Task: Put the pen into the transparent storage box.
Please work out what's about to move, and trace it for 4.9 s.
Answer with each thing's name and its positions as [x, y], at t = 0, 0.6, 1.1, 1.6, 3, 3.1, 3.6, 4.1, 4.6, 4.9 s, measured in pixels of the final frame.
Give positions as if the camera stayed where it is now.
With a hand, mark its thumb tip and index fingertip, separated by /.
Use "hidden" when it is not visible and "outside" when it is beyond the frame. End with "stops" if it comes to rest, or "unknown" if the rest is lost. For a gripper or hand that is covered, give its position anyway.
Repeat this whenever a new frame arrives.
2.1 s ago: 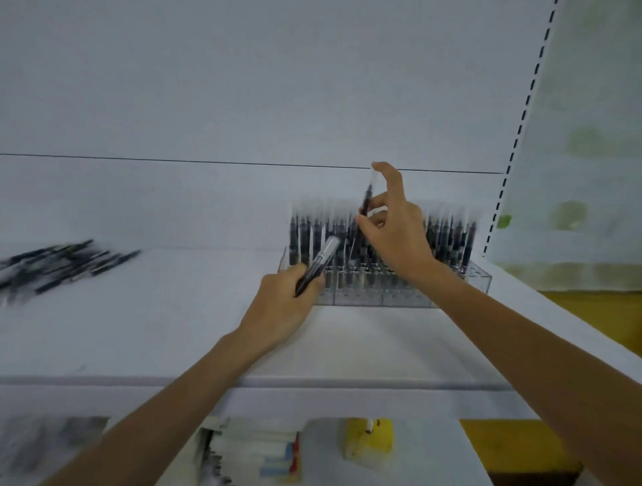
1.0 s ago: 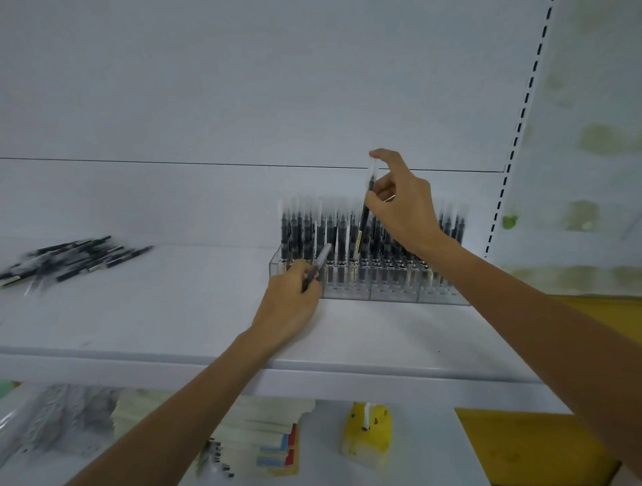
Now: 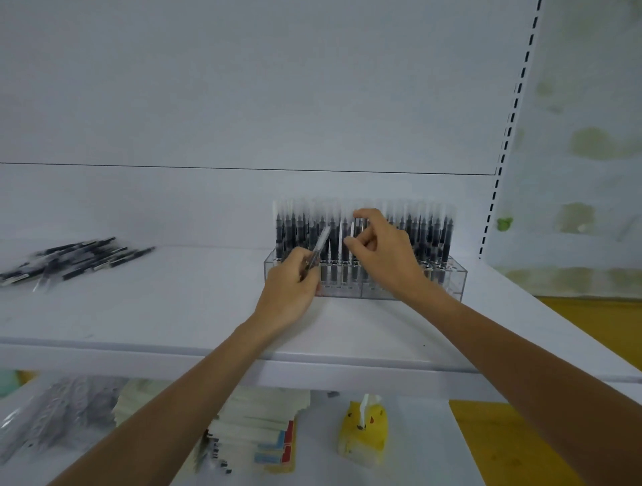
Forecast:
black pen with clear cap: [313, 258] [372, 217] [364, 245] hidden hidden hidden hidden hidden hidden hidden
black pen with clear cap: hidden hidden hidden hidden hidden hidden hidden [9, 260] [17, 240] [18, 213]
black pen with clear cap: hidden hidden hidden hidden hidden hidden [32, 278] outside outside outside
left hand: [318, 263]/[323, 262] [350, 310]/[347, 299] [350, 310]/[346, 298] [322, 292]/[326, 277] [12, 252]/[29, 250] [29, 248]/[47, 246] [30, 257]/[39, 258] outside outside outside
right hand: [345, 235]/[350, 208] [375, 196]/[381, 164] [357, 228]/[356, 195] [370, 220]/[370, 167] [55, 221]/[54, 221] [53, 228]/[57, 228] [54, 245]/[62, 250] [6, 260]/[4, 262] [16, 252]/[12, 252] [13, 230]/[23, 218]

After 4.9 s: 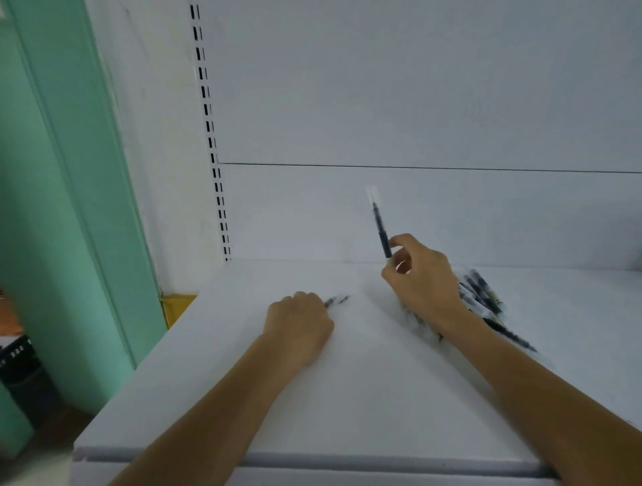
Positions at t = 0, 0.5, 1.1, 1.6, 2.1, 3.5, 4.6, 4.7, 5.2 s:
black pen with clear cap: [384, 236] [539, 216] outside outside outside hidden hidden hidden hidden
black pen with clear cap: [329, 304] [472, 270] outside outside outside outside hidden hidden hidden
black pen with clear cap: hidden [453, 275] outside outside outside outside outside outside outside
left hand: [310, 310]/[308, 301] [466, 277]/[458, 292] outside outside outside outside outside outside outside
right hand: [388, 261]/[386, 243] [546, 235]/[534, 236] outside outside outside outside outside outside outside

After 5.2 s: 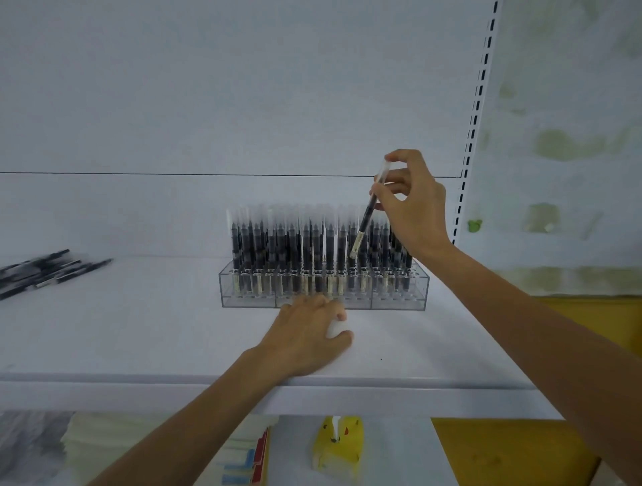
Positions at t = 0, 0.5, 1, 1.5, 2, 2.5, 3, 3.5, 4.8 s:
black pen with clear cap: [369, 209] [360, 229] [354, 250] hidden hidden hidden hidden hidden hidden
left hand: [350, 326]/[346, 312] [350, 326]/[346, 312] [351, 325]/[345, 309] [328, 314]/[329, 305] outside outside outside outside outside
right hand: [376, 184]/[384, 159] [364, 203]/[368, 179] [353, 227]/[354, 206] [341, 219]/[342, 189] [30, 259]/[41, 242] outside outside outside [24, 226]/[40, 187]

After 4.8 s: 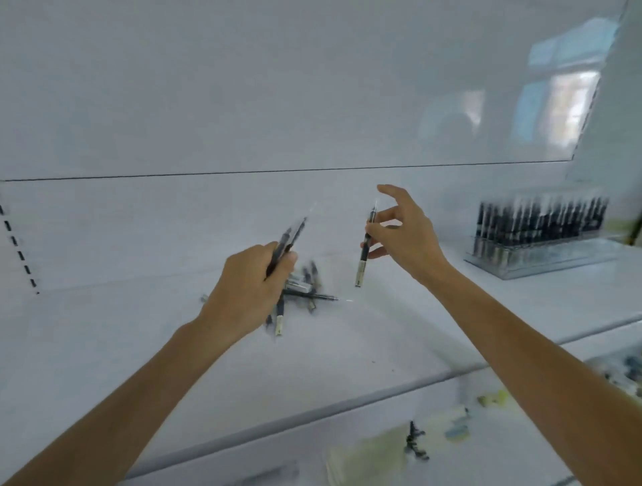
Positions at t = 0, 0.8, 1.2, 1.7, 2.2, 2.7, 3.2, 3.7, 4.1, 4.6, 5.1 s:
black pen with clear cap: [366, 243] outside outside [632, 192] [599, 215] hidden hidden hidden hidden hidden hidden
black pen with clear cap: [289, 246] [640, 277] [603, 248] [609, 238] [611, 239] [626, 232] [633, 192] [613, 217] hidden hidden hidden
black pen with clear cap: [276, 259] [625, 270] [598, 247] [603, 238] [609, 241] [629, 230] [609, 233] [613, 233] outside outside [617, 215]
left hand: [295, 247]/[280, 279] outside/[637, 272] [618, 246]/[610, 256] [614, 235]/[616, 245] [614, 239]/[622, 249] [628, 223]/[641, 236] [615, 232]/[615, 245] [611, 234]/[625, 244] [637, 217]/outside [626, 269]/[604, 264] [626, 266]/[607, 261]
right hand: [369, 228]/[374, 186] outside outside [633, 181]/outside [596, 212]/[596, 179] [623, 214]/[614, 204] [641, 171]/outside [613, 201]/[611, 179] outside outside [621, 196]/[618, 180]

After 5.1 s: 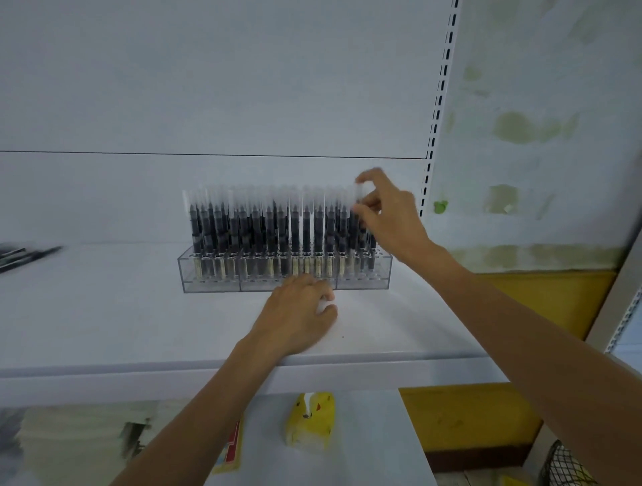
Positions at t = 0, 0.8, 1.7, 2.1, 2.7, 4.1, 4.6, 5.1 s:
black pen with clear cap: hidden hidden hidden hidden outside outside [260, 285] [366, 222]
black pen with clear cap: hidden hidden outside outside outside outside [163, 294] [276, 231]
black pen with clear cap: hidden hidden hidden hidden hidden outside [153, 305] [273, 247]
left hand: [334, 297]/[335, 288] outside outside outside outside outside [153, 301]/[166, 303] [285, 243]/[263, 258]
right hand: [356, 203]/[356, 181] outside outside outside outside outside [249, 261]/[272, 258] [367, 207]/[401, 151]

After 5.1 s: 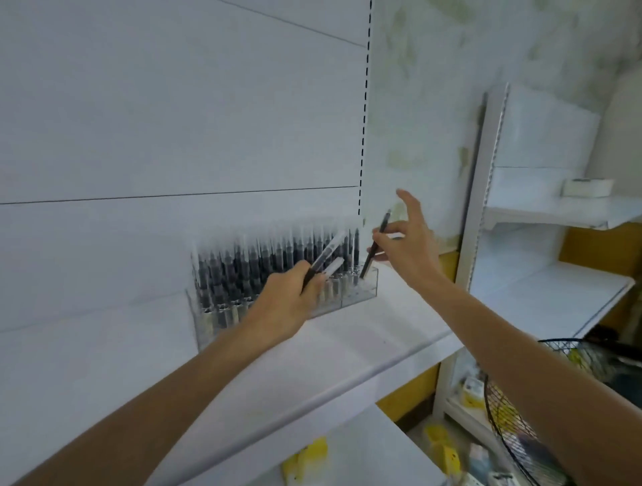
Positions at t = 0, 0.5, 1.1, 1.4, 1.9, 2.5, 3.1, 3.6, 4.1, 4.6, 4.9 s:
black pen with clear cap: [376, 243] [360, 227] [352, 254] hidden hidden hidden hidden hidden hidden hidden hidden
black pen with clear cap: [318, 264] [331, 254] [353, 271] [355, 267] [391, 210] [363, 251] hidden hidden hidden hidden hidden
black pen with clear cap: [318, 279] [325, 261] [348, 276] [357, 271] [357, 285] [352, 286] [265, 288] [215, 259] [208, 293] hidden hidden
left hand: [328, 273]/[312, 291] [337, 260]/[336, 269] [357, 275]/[364, 290] [365, 268]/[374, 286] [363, 285]/[366, 300] [357, 285]/[358, 296] [275, 313]/[272, 306] [243, 363]/[225, 347] [242, 363]/[223, 348] [108, 388]/[103, 371] outside
right hand: [376, 231]/[396, 187] [356, 219]/[361, 179] [351, 244]/[342, 216] [360, 246]/[352, 225] [396, 196]/[400, 174] [364, 241]/[355, 215] [266, 254]/[265, 225] [220, 231]/[215, 196] [208, 269]/[198, 237] [106, 273]/[92, 241] outside

